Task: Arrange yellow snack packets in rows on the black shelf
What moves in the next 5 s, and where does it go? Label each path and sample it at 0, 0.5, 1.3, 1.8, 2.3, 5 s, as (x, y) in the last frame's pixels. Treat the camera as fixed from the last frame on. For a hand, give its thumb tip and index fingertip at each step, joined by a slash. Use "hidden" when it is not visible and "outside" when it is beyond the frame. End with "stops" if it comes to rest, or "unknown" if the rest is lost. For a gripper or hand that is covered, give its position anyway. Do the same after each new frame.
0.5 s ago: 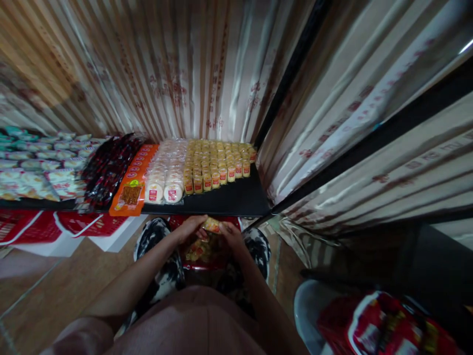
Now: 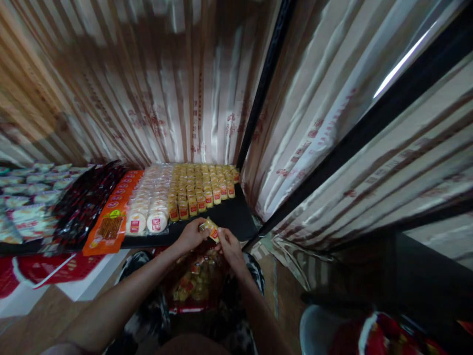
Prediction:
yellow snack packet with red label: (211, 231) (236, 185) (239, 176) stops
left hand: (209, 230)/(210, 226) (233, 183)/(233, 177) (240, 176)/(239, 176) (240, 173)/(240, 175) (241, 193)/(245, 192) (188, 252)/(191, 253)
right hand: (219, 229)/(214, 234) (238, 192)/(244, 184) (238, 192)/(238, 180) (238, 191)/(236, 181) (239, 196)/(237, 191) (199, 260)/(195, 254)

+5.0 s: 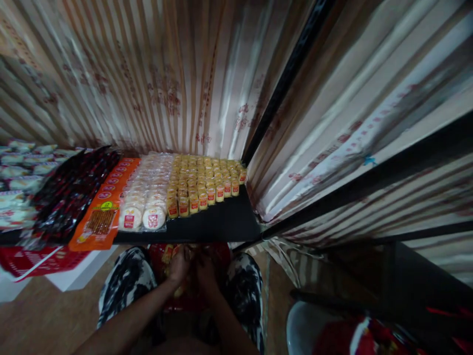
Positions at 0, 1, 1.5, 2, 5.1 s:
yellow snack packet with red label: hidden (230, 211) (248, 175) (248, 177) (243, 180)
left hand: (186, 250)/(188, 250) (232, 214)/(232, 209) (249, 174)/(252, 168) (247, 177)/(249, 174) (182, 260)/(185, 251)
right hand: (197, 258)/(193, 252) (232, 222)/(236, 211) (249, 195)/(251, 185) (245, 194)/(248, 181) unknown

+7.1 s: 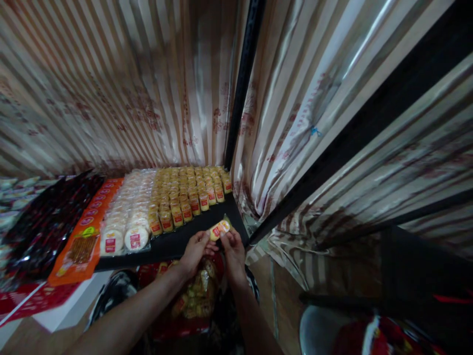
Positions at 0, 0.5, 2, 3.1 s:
yellow snack packet with red label: (220, 230) (227, 201) (229, 184) (228, 185)
left hand: (212, 229)/(213, 237) (223, 206)/(220, 196) (227, 185)/(228, 182) (228, 199)/(230, 193)
right hand: (222, 233)/(224, 227) (229, 205)/(232, 196) (230, 205)/(229, 193) unknown

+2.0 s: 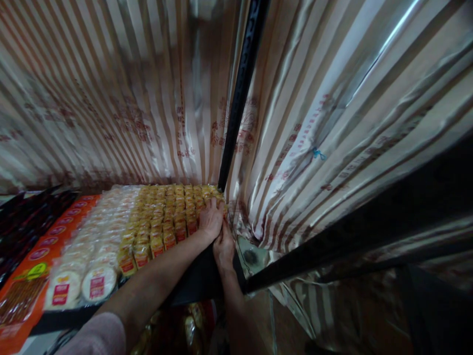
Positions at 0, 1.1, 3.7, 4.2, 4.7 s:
yellow snack packet with red label: hidden hidden (160, 340) (163, 330) (179, 309)
left hand: (219, 210)/(221, 206) (220, 230)/(222, 222) outside/(149, 346) outside/(140, 340) (160, 339)/(162, 333)

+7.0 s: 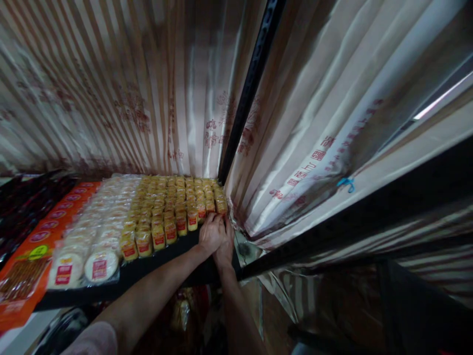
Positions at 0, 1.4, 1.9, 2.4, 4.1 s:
yellow snack packet with red label: hidden hidden (138, 329) (141, 326) (179, 293)

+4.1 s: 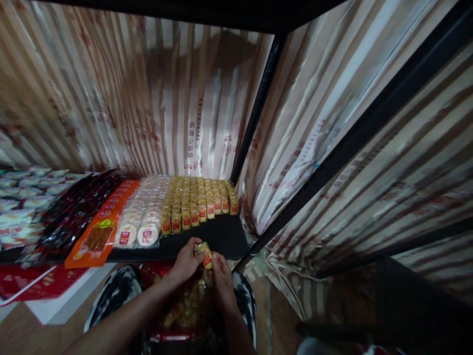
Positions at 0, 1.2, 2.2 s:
yellow snack packet with red label: (205, 255) (227, 206) (226, 204)
left hand: (203, 253)/(202, 245) (226, 206)/(226, 202) (226, 219)/(230, 212)
right hand: (214, 255)/(210, 252) (229, 219)/(227, 212) (227, 222)/(227, 212)

